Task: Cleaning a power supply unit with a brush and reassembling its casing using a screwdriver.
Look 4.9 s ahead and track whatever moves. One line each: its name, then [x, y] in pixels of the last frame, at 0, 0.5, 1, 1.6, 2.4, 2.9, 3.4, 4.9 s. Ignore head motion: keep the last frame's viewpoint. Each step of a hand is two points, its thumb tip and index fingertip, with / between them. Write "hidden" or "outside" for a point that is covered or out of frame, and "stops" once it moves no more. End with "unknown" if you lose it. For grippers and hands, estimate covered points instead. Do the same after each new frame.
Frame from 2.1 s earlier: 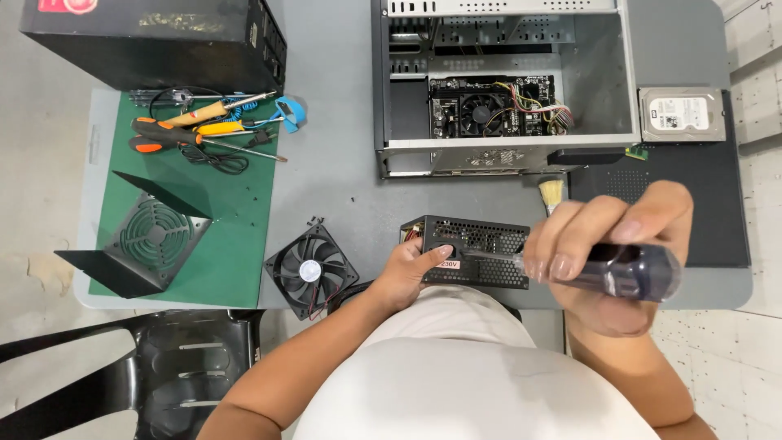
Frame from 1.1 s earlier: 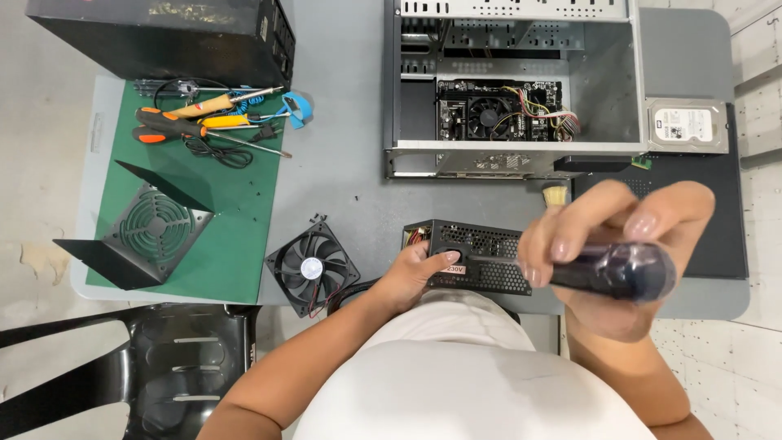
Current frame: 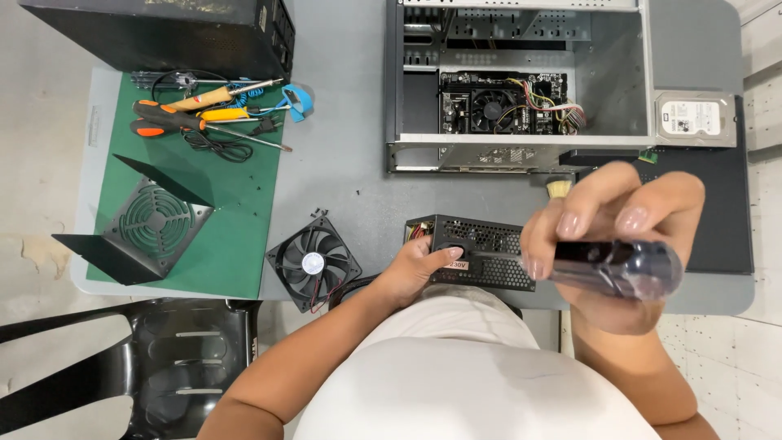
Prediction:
screwdriver with clear dark handle: [574, 264] [578, 237] [577, 239] [596, 249] [584, 270] [587, 269] [586, 283] [591, 260]
left hand: [458, 250]/[460, 247] [458, 249]/[460, 245] [457, 249]/[458, 244] [456, 248]/[456, 246] [455, 245]/[455, 237] [455, 246]/[455, 239] [458, 250]/[458, 244] [457, 209]/[451, 204]
right hand: [611, 299]/[631, 233] [632, 267]/[622, 199] [693, 314]/[626, 166] [684, 290]/[606, 214] [674, 326]/[615, 248] [591, 284]/[630, 249] [579, 311]/[588, 253] [523, 278]/[519, 259]

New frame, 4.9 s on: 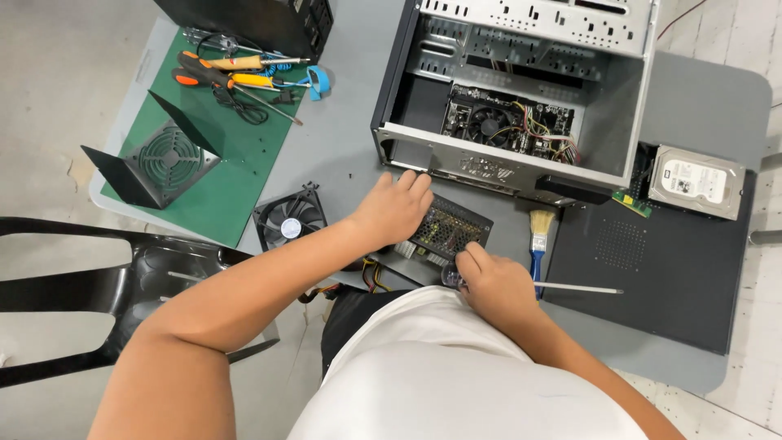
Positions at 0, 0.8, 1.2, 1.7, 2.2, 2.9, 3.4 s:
screwdriver with clear dark handle: [535, 285] [524, 283] [524, 288] hidden hidden [483, 82] [485, 117]
black power supply unit: [437, 240] [427, 233] [428, 237] [437, 217] [439, 186] [437, 177] [426, 196]
left hand: [420, 205]/[417, 199] [352, 184]/[358, 196] [376, 193]/[382, 193] [421, 228]/[417, 194] [419, 210]/[393, 202] [419, 205]/[395, 193] [413, 212]/[413, 222]
right hand: [470, 288]/[468, 267] [465, 286]/[462, 273] [472, 293]/[463, 283] unknown

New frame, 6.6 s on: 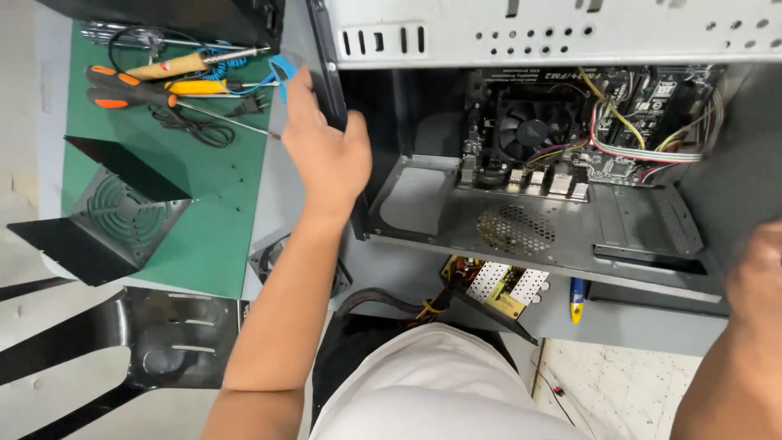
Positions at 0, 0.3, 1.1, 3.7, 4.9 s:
screwdriver with clear dark handle: hidden [766, 281] hidden [753, 169] [726, 168]
open computer case with motherboard: [550, 134] [547, 139] [542, 157] [527, 111] [542, 91]
left hand: [348, 114]/[316, 69] [346, 135]/[320, 92] [464, 76]/[487, 50] unknown
right hand: [781, 250]/outside [772, 268]/[769, 235] [740, 186]/[747, 197] [706, 159]/[725, 160] [682, 167]/[714, 193]

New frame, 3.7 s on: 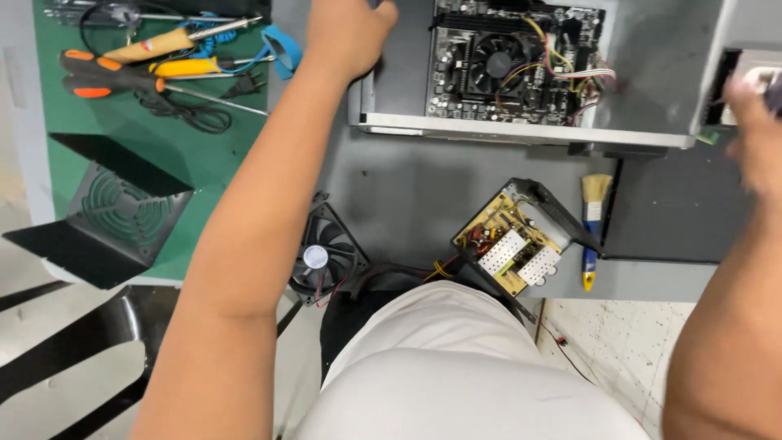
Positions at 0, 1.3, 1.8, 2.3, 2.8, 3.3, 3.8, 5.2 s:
screwdriver with clear dark handle: [773, 95] [748, 95] [713, 99] [664, 103] [600, 94] [534, 25] [614, 97] [606, 104]
open computer case with motherboard: [538, 55] [561, 28] outside outside outside outside outside outside
right hand: [725, 89]/[743, 89] [703, 99]/[735, 122] [731, 113]/[753, 117] [710, 108]/[678, 93] [604, 92]/[602, 84] [528, 59]/[543, 17] [661, 90]/[636, 85] [629, 117]/[612, 88]

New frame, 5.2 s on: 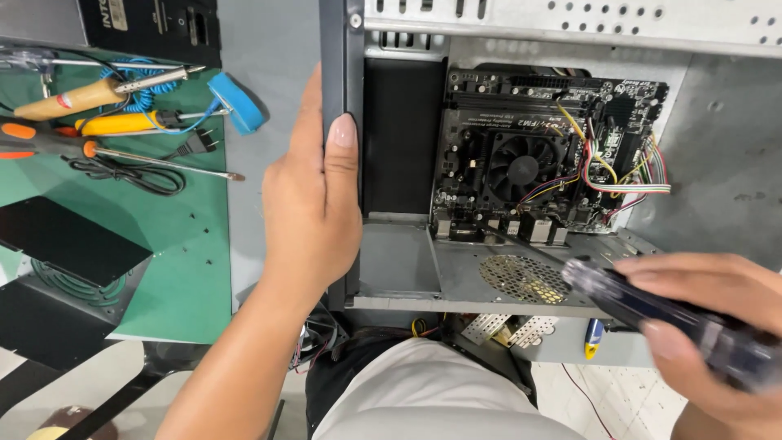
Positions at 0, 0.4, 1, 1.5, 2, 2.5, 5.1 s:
screwdriver with clear dark handle: [623, 297] [623, 286] [658, 307] [640, 307] [623, 329] [548, 370] outside
open computer case with motherboard: [556, 147] [556, 145] [559, 144] [563, 142] [566, 142] [557, 154] [558, 305]
left hand: [338, 129]/[321, 70] [336, 130]/[323, 70] [336, 129]/[322, 69] [337, 130]/[320, 69] [337, 132]/[320, 71] [336, 135]/[317, 74] [422, 374]/[427, 357]
right hand: [651, 328]/[635, 279] [655, 309]/[634, 269] [690, 336]/[678, 290] [669, 319]/[660, 284] [625, 338]/[641, 299] [588, 365]/[605, 329] outside

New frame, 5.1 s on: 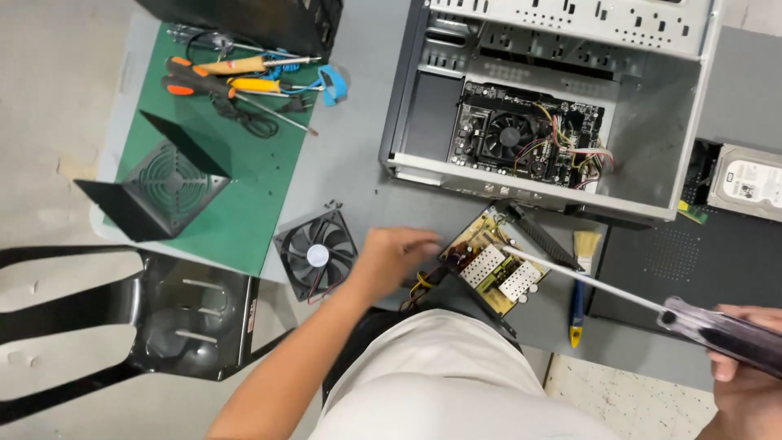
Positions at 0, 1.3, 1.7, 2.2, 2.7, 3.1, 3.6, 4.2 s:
screwdriver with clear dark handle: [672, 314] [735, 404] [662, 307] [640, 294] stops
black power supply unit: [499, 263] [484, 277] [487, 267] [485, 271] [488, 273] [480, 294] [473, 291] [466, 289]
paintbrush with blue and yellow handle: [580, 287] [580, 287] [580, 287] [565, 282] [629, 283] [541, 265] [551, 265] [511, 236]
left hand: [433, 245]/[438, 235] [468, 222]/[458, 224] [483, 228]/[460, 211] [478, 227]/[470, 226] [488, 237]/[495, 208] [467, 258]/[478, 238] [472, 236]/[477, 232] [458, 225]/[452, 219]
right hand: [750, 329]/[726, 349] [778, 401]/[774, 390] [635, 334]/[646, 319] [548, 316]/[566, 298] [614, 318]/[606, 314] [556, 287]/[558, 274] [565, 255]/[570, 250] [499, 229]/[501, 229]

